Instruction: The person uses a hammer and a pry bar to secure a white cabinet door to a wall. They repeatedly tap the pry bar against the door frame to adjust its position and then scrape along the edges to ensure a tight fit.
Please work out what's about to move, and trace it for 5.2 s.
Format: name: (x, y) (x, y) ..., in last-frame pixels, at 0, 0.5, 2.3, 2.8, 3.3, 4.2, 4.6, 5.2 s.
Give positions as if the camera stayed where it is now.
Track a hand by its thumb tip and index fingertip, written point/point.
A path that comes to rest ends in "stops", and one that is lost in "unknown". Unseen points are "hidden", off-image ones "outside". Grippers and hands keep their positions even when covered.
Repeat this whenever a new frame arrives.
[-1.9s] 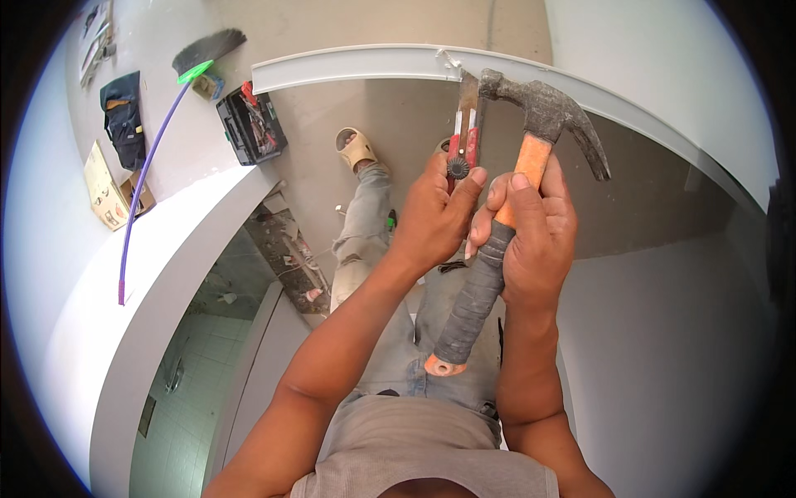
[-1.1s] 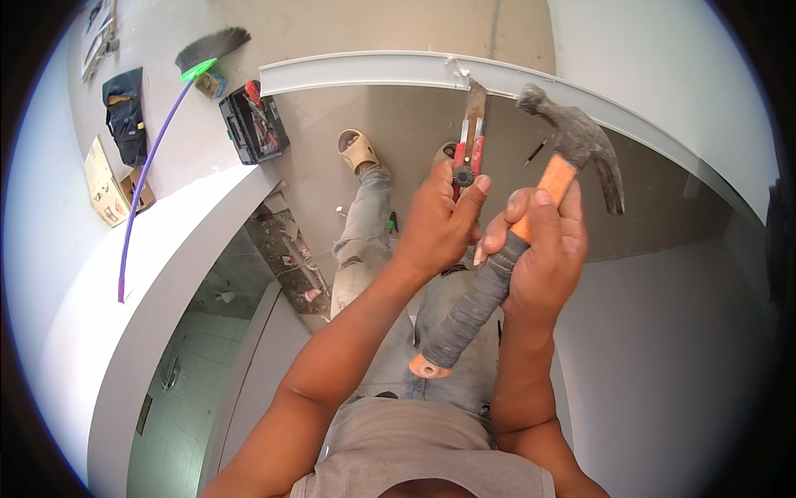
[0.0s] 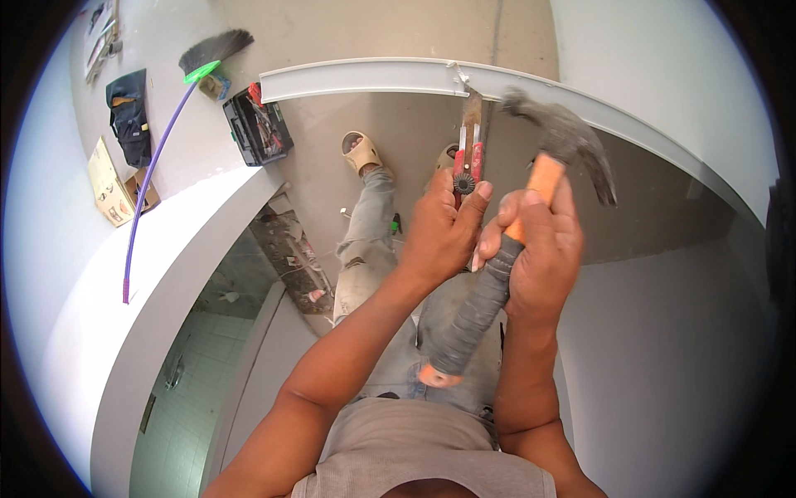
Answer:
claw hammer with orange and black handle: (544, 181) (549, 182) (592, 249) (648, 254) (647, 57) (450, 35) (429, 19) (447, 18)
red utility knife: (468, 163) (466, 164) (482, 189) (454, 154) (482, 148) (476, 137) (480, 138) (485, 140)
left hand: (486, 186)/(472, 193) (485, 185)/(470, 189) (483, 210)/(474, 184) (453, 169)/(455, 154) (470, 158)/(475, 147) (480, 158)/(466, 146) (483, 157)/(469, 144) (489, 157)/(475, 145)
right hand: (536, 192)/(526, 157) (536, 194)/(524, 158) (578, 251)/(577, 219) (636, 253)/(636, 233) (634, 72)/(625, 53) (461, 19)/(467, 3) (448, 19)/(464, 3) (463, 25)/(483, 12)

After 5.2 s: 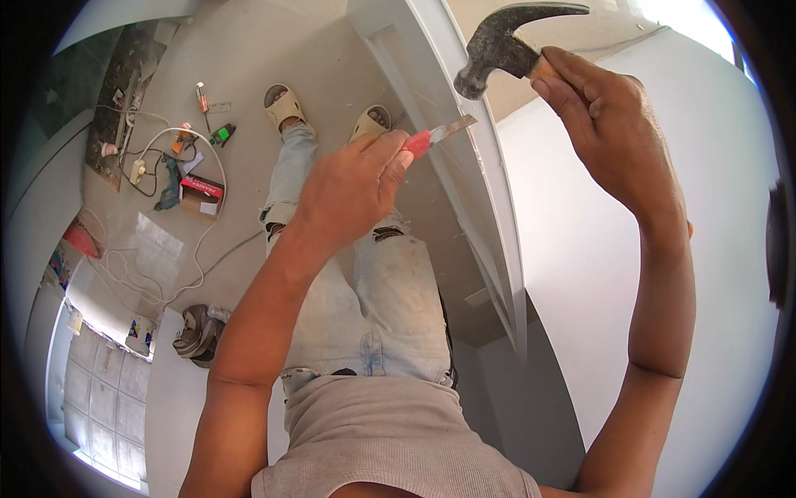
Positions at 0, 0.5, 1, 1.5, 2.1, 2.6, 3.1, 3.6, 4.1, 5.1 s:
claw hammer with orange and black handle: (535, 66) (518, 81) (516, 95) (518, 77) (541, 78) (519, 105) (517, 104) (524, 95) (529, 113) (516, 125)
red utility knife: (417, 144) (420, 148) (421, 150) (423, 154) (422, 159) (425, 160) (427, 162) (429, 166) (431, 172) (434, 176)
left hand: (406, 159)/(401, 140) (410, 162)/(404, 143) (412, 163)/(407, 147) (413, 167)/(409, 152) (416, 176)/(410, 154) (414, 175)/(410, 154) (418, 175)/(413, 158) (420, 180)/(415, 162) (420, 189)/(414, 168) (424, 190)/(418, 172)
right hand: (542, 83)/(551, 92) (540, 89)/(549, 101) (535, 94)/(549, 103) (533, 88)/(547, 99) (546, 92)/(555, 78) (540, 108)/(554, 120) (534, 108)/(551, 120) (535, 110)/(550, 122) (545, 120)/(555, 134) (539, 124)/(553, 134)

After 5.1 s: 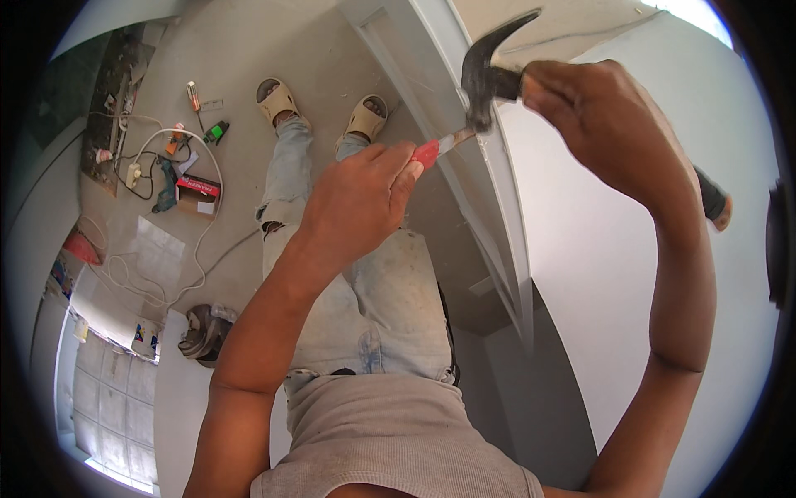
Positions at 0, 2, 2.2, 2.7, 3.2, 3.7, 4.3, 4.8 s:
claw hammer with orange and black handle: (516, 86) (528, 70) (521, 70) (502, 71) (493, 77) (490, 79) (492, 87) (518, 58)
red utility knife: (425, 154) (428, 159) (429, 161) (435, 165) (429, 166) (427, 166) (434, 173) (426, 169)
left hand: (414, 171)/(407, 152) (418, 169)/(403, 168) (422, 174)/(408, 161) (424, 176)/(415, 166) (425, 176)/(412, 177) (425, 179)/(413, 175) (430, 192)/(421, 173) (419, 187)/(413, 169)
right hand: (542, 82)/(559, 95) (539, 81)/(547, 78) (530, 83)/(541, 82) (510, 69)/(530, 80) (504, 69)/(530, 83) (501, 72)/(528, 84) (504, 79)/(528, 92) (541, 73)/(570, 89)

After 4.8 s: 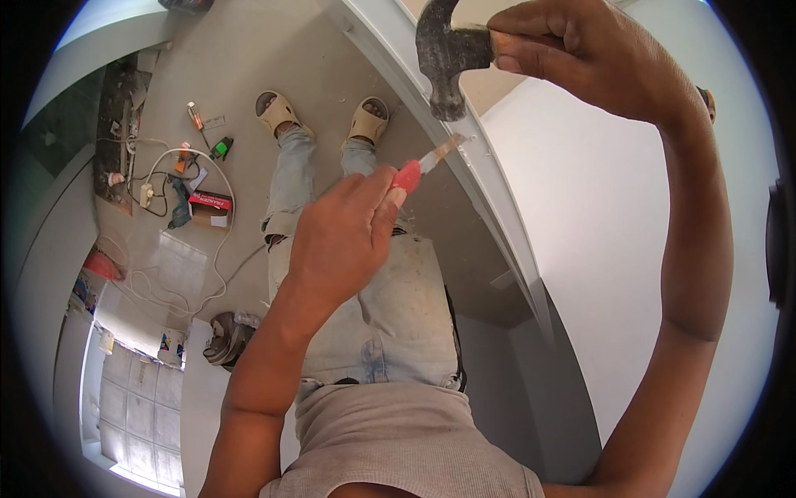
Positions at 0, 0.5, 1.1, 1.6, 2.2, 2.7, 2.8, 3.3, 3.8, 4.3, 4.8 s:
claw hammer with orange and black handle: (490, 47) (487, 68) (495, 100) (491, 55) (488, 54) (486, 76) (491, 58) (492, 74) (493, 88) (501, 93) (502, 83)
right hand: (517, 61)/(556, 77) (509, 77)/(547, 94) (505, 99)/(547, 111) (496, 75)/(522, 86) (502, 78)/(543, 92) (500, 77)/(522, 90) (500, 74)/(523, 91) (502, 79)/(527, 94) (506, 87)/(541, 105) (511, 97)/(547, 112) (521, 94)/(551, 110)

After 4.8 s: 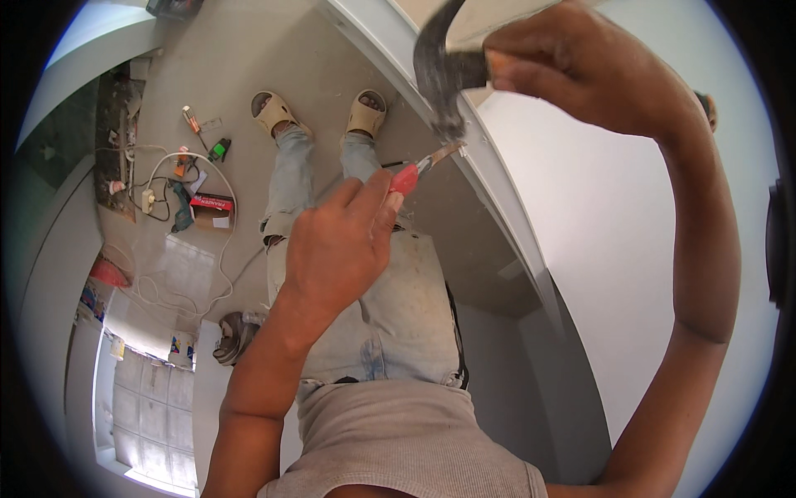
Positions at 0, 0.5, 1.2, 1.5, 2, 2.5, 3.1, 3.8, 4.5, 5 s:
claw hammer with orange and black handle: (484, 68) (492, 67) (488, 96) (488, 87) (475, 68) (510, 55) (472, 75) (490, 105) (527, 67) (560, 199)
red utility knife: (403, 181) (404, 181) (400, 180) (401, 181) (399, 180) (399, 179) (403, 182) (406, 185) (385, 174) (412, 201)
left hand: (395, 201)/(385, 179) (395, 201)/(384, 179) (389, 193)/(385, 184) (393, 191)/(388, 186) (391, 190)/(388, 179) (390, 191)/(389, 173) (393, 195)/(388, 176) (395, 204)/(394, 179) (386, 190)/(386, 180) (415, 224)/(402, 187)
right hand: (504, 79)/(540, 94) (498, 80)/(536, 97) (494, 85)/(521, 101) (494, 78)/(529, 97) (486, 78)/(519, 98) (515, 59)/(530, 66) (489, 88)/(520, 89) (507, 117)/(507, 90) (530, 76)/(530, 69) (558, 202)/(546, 184)

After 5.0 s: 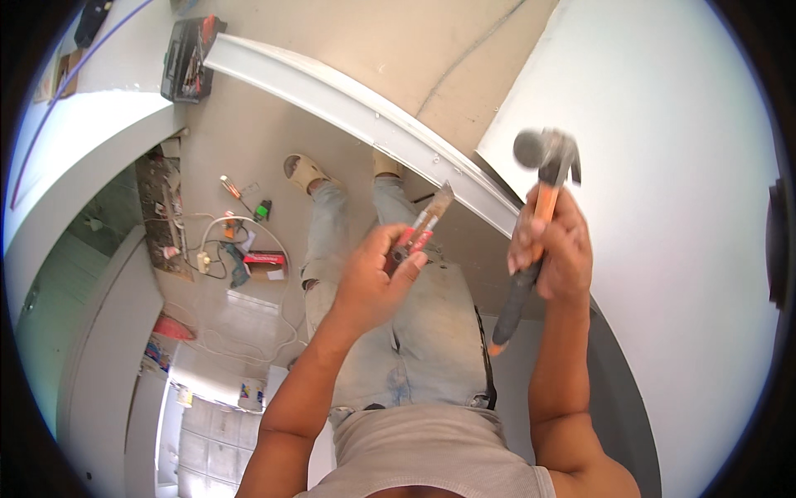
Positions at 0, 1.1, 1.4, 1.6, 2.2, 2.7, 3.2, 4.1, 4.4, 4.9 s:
claw hammer with orange and black handle: (545, 205) (457, 283) (445, 266) (453, 270) (449, 262) (462, 263) (464, 260) (445, 254) (427, 250) (455, 257)
red utility knife: (414, 238) (401, 222) (397, 222) (398, 223) (395, 222) (391, 220) (386, 220) stops
left hand: (420, 258)/(404, 227) (406, 234)/(401, 235) (401, 231)/(398, 236) (402, 229)/(398, 236) (404, 234)/(395, 236) (399, 231)/(392, 233) (394, 231)/(388, 232) (390, 228)/(386, 229) stops
right hand: (539, 209)/(529, 193) (446, 296)/(456, 257) (442, 278)/(451, 240) (443, 278)/(451, 241) (446, 274)/(449, 239) (451, 270)/(446, 241) (451, 269)/(448, 237) (444, 267)/(440, 234) (427, 265)/(422, 229) (442, 266)/(440, 232)

